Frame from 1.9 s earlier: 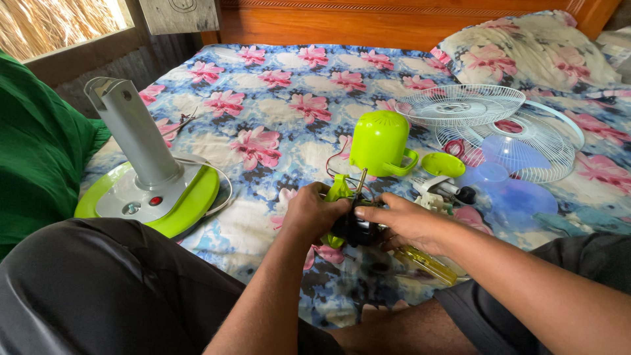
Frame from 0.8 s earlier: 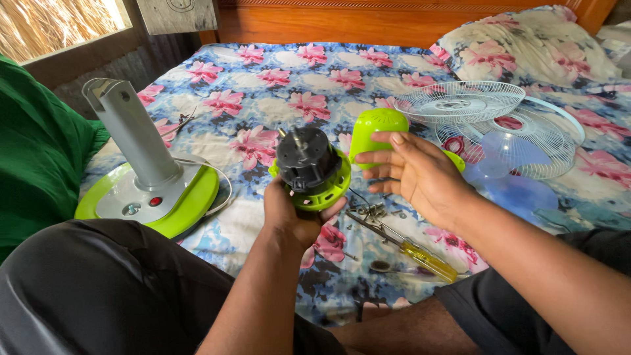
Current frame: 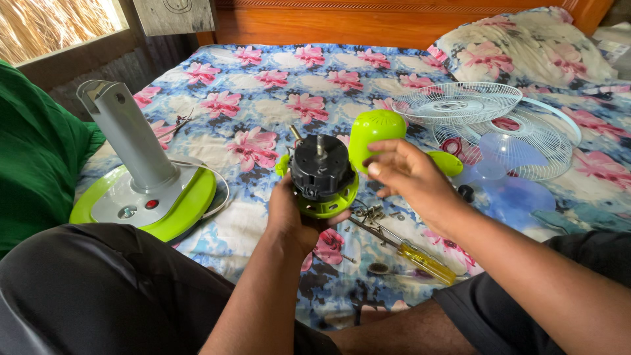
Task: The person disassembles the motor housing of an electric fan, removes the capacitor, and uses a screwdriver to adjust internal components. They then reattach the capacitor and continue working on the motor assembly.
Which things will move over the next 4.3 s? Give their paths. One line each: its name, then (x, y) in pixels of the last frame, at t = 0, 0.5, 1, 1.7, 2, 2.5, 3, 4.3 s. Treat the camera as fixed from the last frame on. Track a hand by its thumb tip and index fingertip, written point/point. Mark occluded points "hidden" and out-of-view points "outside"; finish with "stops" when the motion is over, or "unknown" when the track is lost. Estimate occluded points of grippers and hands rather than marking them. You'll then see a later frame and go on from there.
fan motor assembly with green mounting plate: (322, 185) (351, 202) (353, 204) (334, 193) (308, 182) (304, 172) (312, 177) (323, 194)
black motor cover with shaft: (320, 161) (353, 174) (356, 175) (326, 169) (299, 160) (283, 159) (292, 157) (328, 168)
small clear-handled screwdriver: (391, 235) (391, 235) (391, 235) (391, 235) (391, 235) (393, 169) (375, 183) (387, 199)
left hand: (295, 169)/(328, 166) (326, 178)/(354, 184) (330, 181)/(358, 188) (311, 182)/(340, 182) (265, 171)/(309, 166) (262, 169)/(305, 161) (266, 169)/(315, 160) (290, 158)/(314, 171)
right hand: (375, 168)/(369, 151) (353, 198)/(354, 155) (354, 193)/(357, 162) (399, 165)/(394, 167) (413, 208)/(411, 210) (392, 169)/(388, 175) (371, 179)/(353, 166) (388, 202)/(378, 193)

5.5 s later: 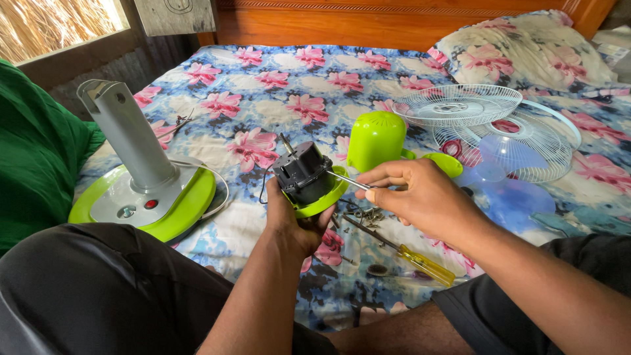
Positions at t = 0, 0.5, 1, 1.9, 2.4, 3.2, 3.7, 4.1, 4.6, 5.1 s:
fan motor assembly with green mounting plate: (311, 187) (316, 191) (323, 191) (345, 209) stops
black motor cover with shaft: (300, 166) (313, 163) (312, 169) (357, 183) (362, 179) (377, 158) (382, 170) (378, 164) (365, 171) (362, 176)
small clear-handled screwdriver: (365, 186) (375, 193) (353, 187) (383, 167) (390, 167) (410, 155) (415, 190) (412, 181) (393, 163) (388, 166)
left hand: (277, 172)/(314, 173) (279, 163)/(314, 169) (288, 177)/(327, 181) (315, 176)/(328, 189) (318, 170)/(330, 191) (319, 180)/(324, 200) (314, 179)/(318, 199) (316, 178)/(317, 201) (318, 177)/(314, 199) (314, 175)/(321, 194)
right hand: (366, 196)/(359, 186) (376, 203)/(373, 189) (359, 197)/(350, 184) (356, 204)/(367, 150) (358, 206)/(364, 158) (377, 176)/(383, 144) (403, 152)/(397, 170) (388, 167)/(382, 161) (365, 190)/(375, 159) (359, 195)/(374, 160)

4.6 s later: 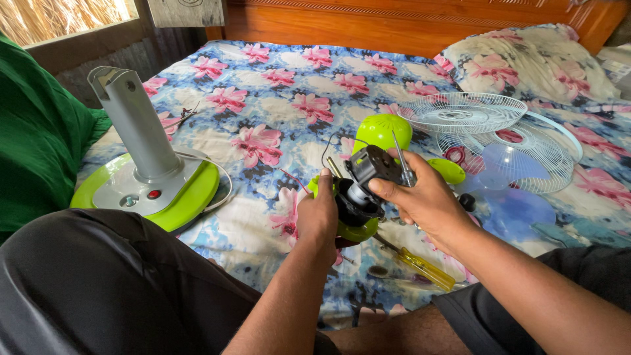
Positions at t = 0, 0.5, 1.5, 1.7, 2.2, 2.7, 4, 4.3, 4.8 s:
fan motor assembly with green mounting plate: (355, 209) (355, 208) (356, 208) (359, 207) (358, 209) (356, 208) (361, 207) (366, 194) (359, 184)
black motor cover with shaft: (374, 170) (370, 174) (364, 181) (368, 180) (369, 181) (366, 181) (367, 181) (377, 170) (367, 163)
small clear-handled screwdriver: (403, 163) (399, 165) (388, 170) (392, 166) (391, 167) (387, 169) (392, 163) (400, 157) (406, 157)
left hand: (326, 172)/(319, 195) (322, 170)/(326, 190) (319, 169)/(342, 190) (320, 167)/(340, 189) (322, 167)/(343, 187) (320, 166)/(340, 185) (331, 164)/(354, 181) (346, 158)/(363, 168) (344, 160)/(353, 163)
right hand: (374, 188)/(384, 158) (367, 192)/(383, 159) (372, 201)/(379, 165) (368, 195)/(380, 160) (362, 195)/(385, 166) (365, 204)/(382, 170) (365, 211)/(381, 157) (371, 205)/(387, 147) (378, 190)/(384, 144)

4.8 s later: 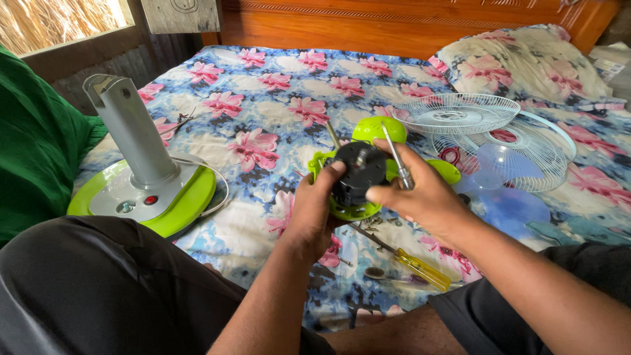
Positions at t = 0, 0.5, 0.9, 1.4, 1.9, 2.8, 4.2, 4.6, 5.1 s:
fan motor assembly with green mounting plate: (353, 187) (358, 180) (359, 182) (360, 183) (355, 172) (370, 179) (378, 205) (371, 210) (365, 208)
black motor cover with shaft: (361, 167) (366, 163) (366, 165) (366, 166) (367, 172) (384, 193) (379, 187) (371, 191) (366, 189)
small clear-handled screwdriver: (398, 160) (409, 200) (413, 196) (413, 196) (410, 185) (426, 203) (433, 188) (430, 196) (428, 202)
left hand: (337, 164)/(347, 167) (344, 160)/(352, 159) (345, 162)/(355, 162) (347, 166)/(346, 164) (361, 175)/(350, 158) (380, 197)/(346, 166) (358, 173)/(368, 186) (352, 173)/(375, 193) (348, 172)/(364, 192)
right hand: (372, 193)/(377, 147) (387, 166)/(383, 173) (391, 167)/(383, 165) (390, 167)/(385, 164) (391, 173)/(386, 157) (401, 160)/(405, 175) (414, 159)/(415, 170) (411, 168)/(412, 180) (424, 181)/(418, 185)

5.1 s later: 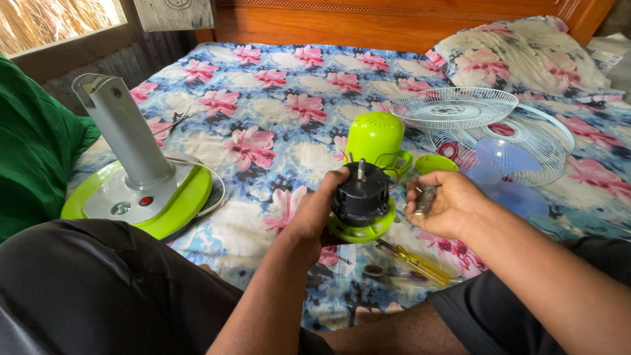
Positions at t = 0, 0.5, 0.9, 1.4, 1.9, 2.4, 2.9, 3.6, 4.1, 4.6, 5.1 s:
fan motor assembly with green mounting plate: (361, 206) (322, 174) (253, 139) (303, 191) (303, 209) (296, 203) (299, 216) (303, 219) (308, 224) (316, 227) (321, 214)
black motor cover with shaft: (361, 187) (320, 154) (267, 129) (320, 197) (320, 210) (312, 197) (318, 217) (321, 222) (323, 231) (327, 234) (331, 226)
small clear-handled screwdriver: (424, 199) (423, 162) (429, 164) (386, 165) (391, 193) (414, 215) (412, 223) (408, 237) stops
left hand: (342, 171)/(359, 190) (299, 149)/(311, 159) (250, 126)/(233, 126) (323, 192)/(286, 181) (321, 204)/(277, 194) (307, 183)/(273, 197) (318, 207)/(282, 206) (322, 214)/(295, 196) (326, 226)/(294, 190) (335, 226)/(308, 189) (339, 222)/(311, 196)
right hand: (420, 178)/(415, 181) (413, 160)/(415, 164) (420, 158)/(414, 159) (395, 179)/(387, 163) (394, 194)/(392, 203) (413, 226)/(412, 215) (381, 235)/(373, 229) (356, 199)/(356, 198) (329, 206)/(326, 202) (334, 202)/(330, 202) (335, 200)/(335, 204)

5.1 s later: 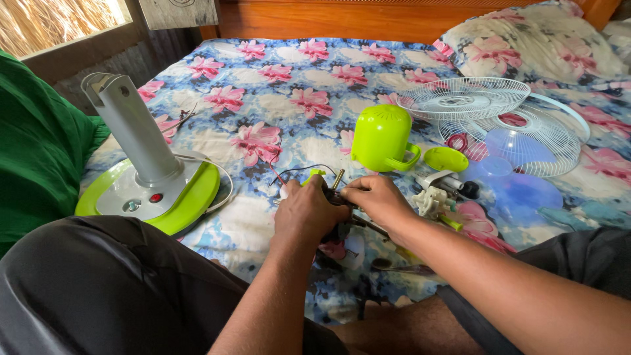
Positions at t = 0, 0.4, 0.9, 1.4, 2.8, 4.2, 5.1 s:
fan motor assembly with green mounting plate: (330, 207) (332, 205) (335, 205) (338, 207) (304, 194) (305, 202) (309, 201)
black motor cover with shaft: (340, 219) (343, 218) (345, 221) (347, 225) (319, 204) (319, 211) (321, 211)
yellow-handled screwdriver: hidden hidden hidden hidden (423, 194) (407, 215) (406, 218)
left hand: (349, 215)/(320, 189) (351, 212)/(321, 188) (354, 216)/(324, 191) (356, 220)/(328, 194) (325, 199)/(298, 179) (327, 207)/(302, 179) (329, 209)/(305, 182)
right hand: (344, 193)/(344, 196) (345, 191)/(345, 195) (347, 189)/(348, 198) (348, 193)/(351, 201) (420, 207)/(422, 194) (401, 218)/(404, 219) (403, 225)/(405, 211)

